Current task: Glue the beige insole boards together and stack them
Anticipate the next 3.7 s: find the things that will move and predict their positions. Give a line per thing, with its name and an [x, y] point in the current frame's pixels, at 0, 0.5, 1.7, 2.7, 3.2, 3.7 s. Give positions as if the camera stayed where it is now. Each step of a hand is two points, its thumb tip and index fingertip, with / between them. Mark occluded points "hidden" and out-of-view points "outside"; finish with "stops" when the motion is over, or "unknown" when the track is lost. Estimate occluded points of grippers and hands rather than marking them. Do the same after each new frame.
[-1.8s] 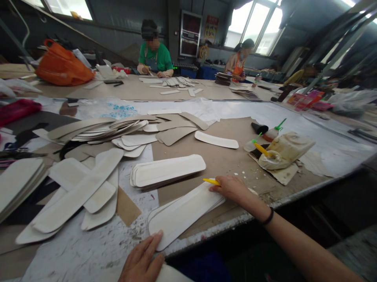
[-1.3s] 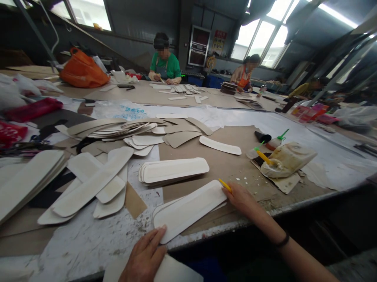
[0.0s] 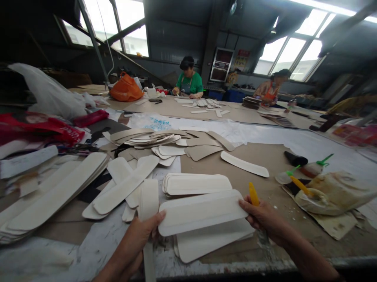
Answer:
yellow-handled glue brush: [257, 208] [244, 190] [241, 232] outside [325, 194] [373, 227]
bundle of thin white strips: [148, 215] hidden [163, 257] hidden hidden [167, 227]
beige insole board: [202, 212] [199, 185] stops
right hand: [237, 199]/[244, 207] [228, 177]/[232, 185] [229, 226]/[232, 229] [375, 210]/[370, 213] [321, 198]/[319, 196] [345, 212]/[345, 223]

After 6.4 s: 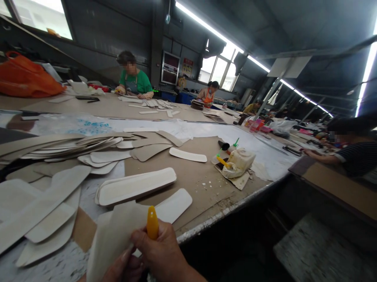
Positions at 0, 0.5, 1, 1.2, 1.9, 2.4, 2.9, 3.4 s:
yellow-handled glue brush: [153, 231] [163, 226] [168, 208] [155, 208] [136, 240] [148, 219] [138, 222] [159, 214]
thin white strip: hidden [146, 218] [171, 231] [165, 230] [128, 271] [171, 230] [153, 227] [150, 227]
right hand: [131, 234]/[135, 241] [145, 217]/[148, 225] [158, 215]/[167, 220] [148, 222]/[160, 225] [115, 244]/[124, 260] [141, 235]/[152, 235] [136, 234]/[143, 234] [158, 220]/[163, 220]

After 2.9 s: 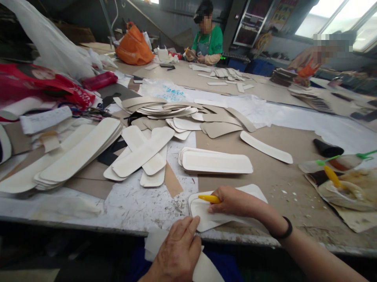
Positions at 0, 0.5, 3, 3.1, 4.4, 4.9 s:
yellow-handled glue brush: [212, 199] [233, 203] [279, 194] [299, 207] [298, 239] [285, 216]
bundle of thin white strips: [183, 259] [168, 248] [207, 255] [183, 246] [163, 216] [166, 193]
beige insole board: [227, 206] [227, 206] [227, 206] [232, 207] [218, 222] [213, 200]
thin white strip: [227, 213] [222, 211] [227, 209] [236, 210] [220, 225] [214, 201]
left hand: [193, 243]/[199, 242] [189, 235]/[198, 229] [189, 234]/[199, 231] [186, 235]/[198, 224] [187, 224]/[172, 234] unknown
right hand: [211, 211]/[216, 213] [234, 210]/[236, 212] [270, 194]/[271, 199] [272, 197]/[283, 209] [274, 220]/[270, 226] [268, 193]/[268, 208]

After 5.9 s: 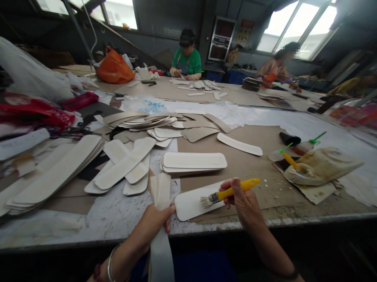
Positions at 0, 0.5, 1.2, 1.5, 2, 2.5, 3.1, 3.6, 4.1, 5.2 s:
yellow-handled glue brush: [230, 192] [228, 195] [235, 211] [214, 219] [210, 205] [244, 190] [208, 219] [187, 206] [200, 206] [210, 198]
bundle of thin white strips: [160, 223] [167, 229] [162, 209] [165, 208] [163, 223] [162, 217] [162, 206] [157, 219] [152, 236] [155, 252]
thin white strip: hidden hidden hidden hidden hidden hidden hidden hidden [175, 249] [230, 227]
left hand: [177, 205]/[169, 222] [181, 207]/[174, 223] [179, 207]/[175, 228] [179, 208]/[176, 229] [177, 210]/[177, 229] [176, 209]/[174, 229] [177, 208]/[174, 225] [180, 213]/[181, 221] [176, 234]/[185, 215] [185, 255]/[185, 258]
right hand: [233, 179]/[222, 188] [220, 190]/[221, 194] [225, 207]/[222, 201] [210, 214]/[206, 209] [200, 202]/[200, 205] [237, 188]/[235, 188] [206, 212]/[201, 211] [169, 211]/[176, 209] [184, 197]/[185, 197] [203, 204]/[209, 211]

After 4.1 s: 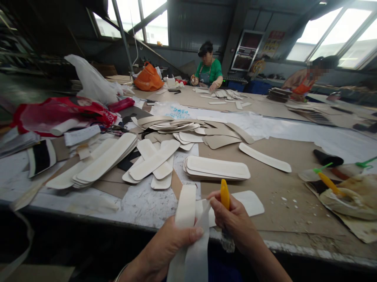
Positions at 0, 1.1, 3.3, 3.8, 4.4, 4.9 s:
yellow-handled glue brush: [226, 210] [234, 207] [257, 196] [264, 195] [274, 198] [295, 221]
bundle of thin white strips: [183, 227] [179, 246] hidden hidden [205, 247] [171, 198]
thin white strip: [199, 247] [254, 240] [219, 214] [219, 212] [227, 212] [232, 206]
left hand: [206, 229]/[210, 216] [207, 256]/[206, 259] unknown
right hand: [212, 198]/[210, 200] [225, 211]/[231, 219] [257, 203]/[258, 204] [266, 201]/[265, 201] [257, 200]/[266, 207] [273, 202]/[280, 210]

